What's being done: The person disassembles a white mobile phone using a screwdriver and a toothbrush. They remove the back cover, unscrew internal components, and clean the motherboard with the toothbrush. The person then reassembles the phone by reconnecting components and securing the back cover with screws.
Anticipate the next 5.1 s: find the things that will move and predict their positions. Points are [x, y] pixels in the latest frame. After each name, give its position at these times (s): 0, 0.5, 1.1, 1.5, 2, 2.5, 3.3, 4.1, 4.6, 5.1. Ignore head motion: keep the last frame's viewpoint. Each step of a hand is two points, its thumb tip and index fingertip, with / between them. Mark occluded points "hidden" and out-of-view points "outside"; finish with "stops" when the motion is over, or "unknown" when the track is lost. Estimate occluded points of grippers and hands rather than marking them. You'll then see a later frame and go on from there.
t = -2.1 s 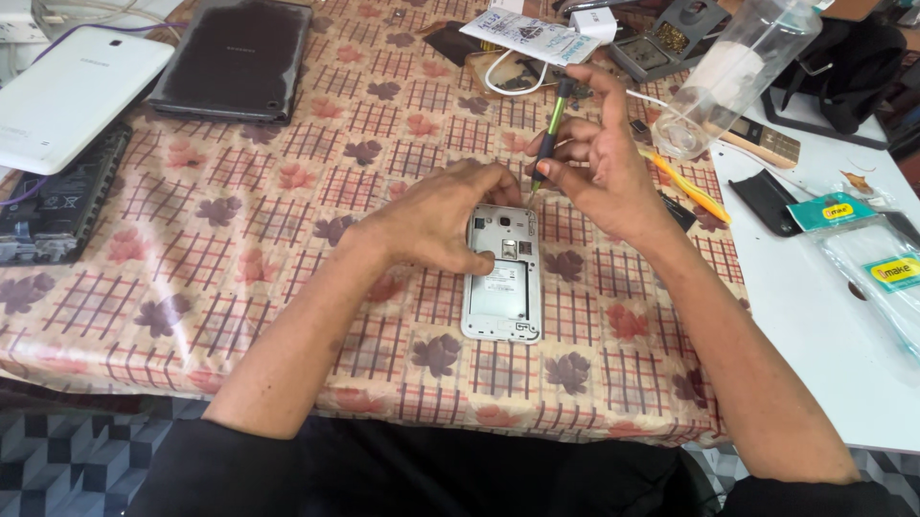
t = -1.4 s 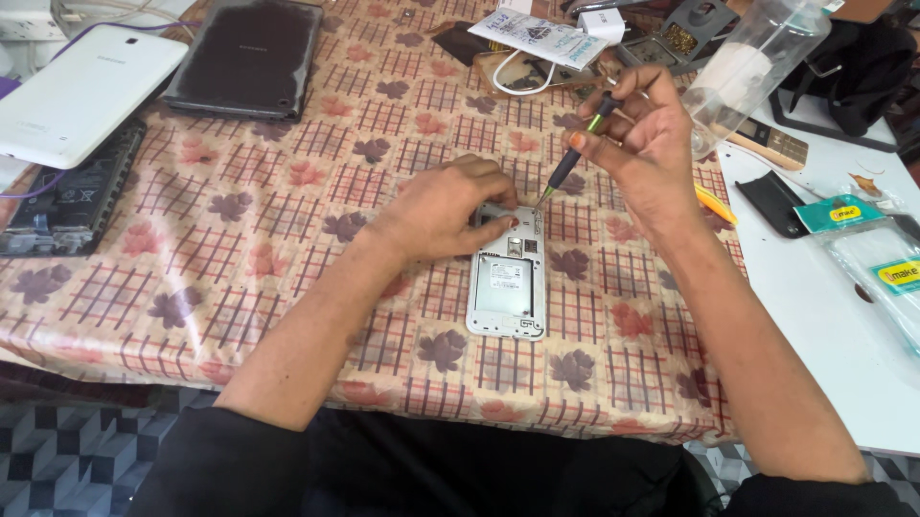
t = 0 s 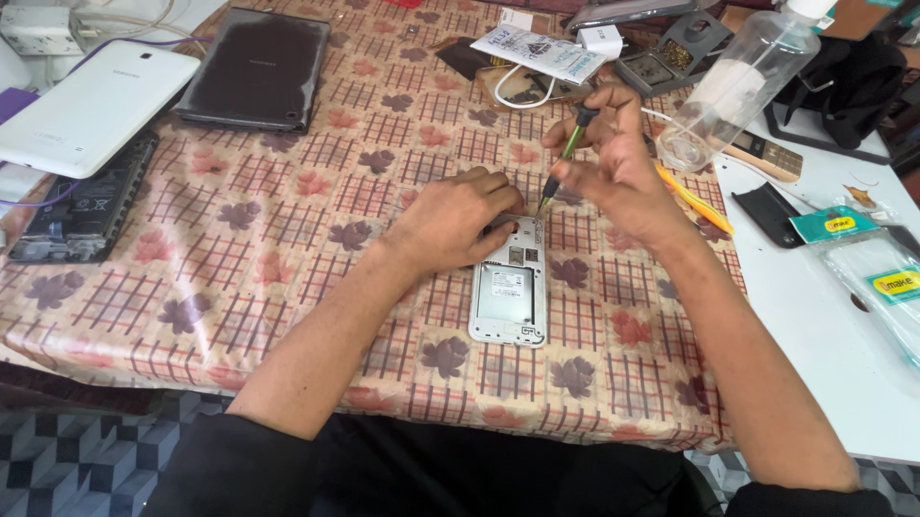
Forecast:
green and black screwdriver: [568, 154] [568, 151] [571, 157] [565, 152] [574, 149] [563, 150] [562, 153] [545, 169] [558, 150] [564, 145]
left hand: [511, 229]/[511, 211] [515, 234]/[512, 214] [514, 231]/[510, 214] [515, 233]/[512, 215] [512, 229]/[510, 212] [519, 237]/[513, 221] [496, 209]/[494, 198] [509, 215]/[513, 205] [516, 235]/[510, 221] [514, 240]/[512, 226]
right hand: [558, 160]/[590, 101] [561, 166]/[588, 101] [556, 180]/[590, 109] [555, 180]/[586, 109] [575, 159]/[602, 94] [561, 167]/[593, 98] [556, 169]/[584, 98] [541, 191]/[517, 170] [549, 165]/[589, 95] [552, 162]/[598, 96]

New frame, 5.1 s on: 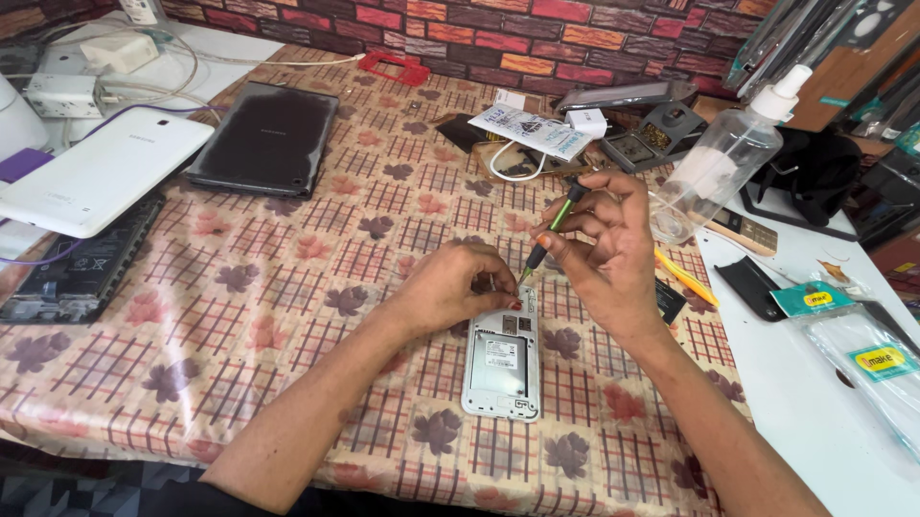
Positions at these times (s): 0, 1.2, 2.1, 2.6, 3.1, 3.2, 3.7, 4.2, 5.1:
green and black screwdriver: [555, 225] [546, 260] [485, 330] [494, 329] [486, 325] [486, 325] [487, 324] [477, 337] [488, 335]
left hand: [509, 308]/[507, 295] [491, 339]/[504, 282] [482, 329]/[499, 285] [485, 327]/[498, 281] [482, 325]/[501, 281] [481, 325]/[500, 281] [482, 325]/[500, 280] [481, 333]/[506, 278] [489, 285]/[495, 283]
right hand: [544, 239]/[585, 184] [536, 268]/[571, 202] [487, 352]/[498, 287] [480, 356]/[504, 276] [471, 356]/[496, 275] [472, 357]/[499, 276] [476, 355]/[502, 275] [480, 361]/[481, 295] [471, 367]/[490, 295]

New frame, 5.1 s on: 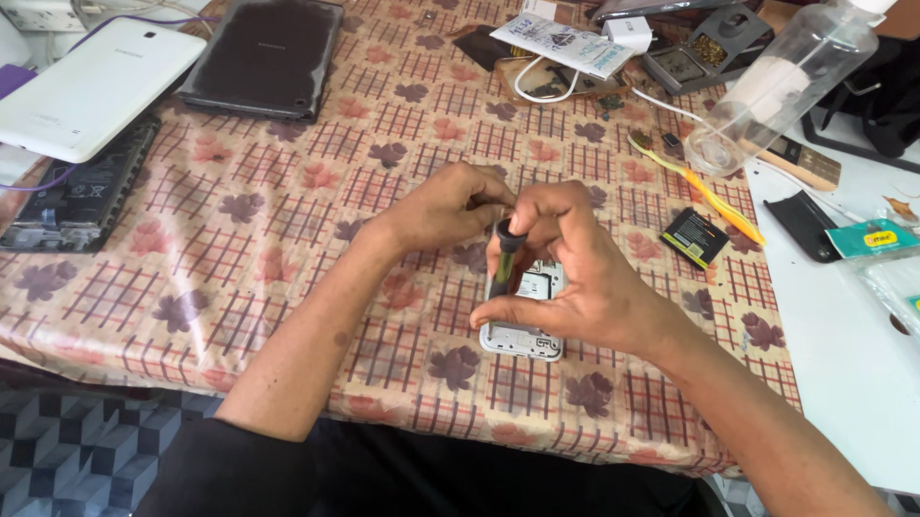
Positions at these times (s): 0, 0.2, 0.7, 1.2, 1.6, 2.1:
green and black screwdriver: [502, 270] [502, 285] [513, 267] [494, 277] [580, 153] [558, 157]
left hand: [504, 218]/[511, 215] [496, 223]/[510, 213] [499, 219]/[513, 207] [494, 218]/[504, 205] [484, 203]/[507, 194] [486, 202]/[507, 192]
right hand: [482, 305]/[505, 224] [506, 308]/[505, 237] [483, 291]/[515, 210] [485, 311]/[498, 229] [555, 163]/[626, 97] [534, 172]/[597, 115]

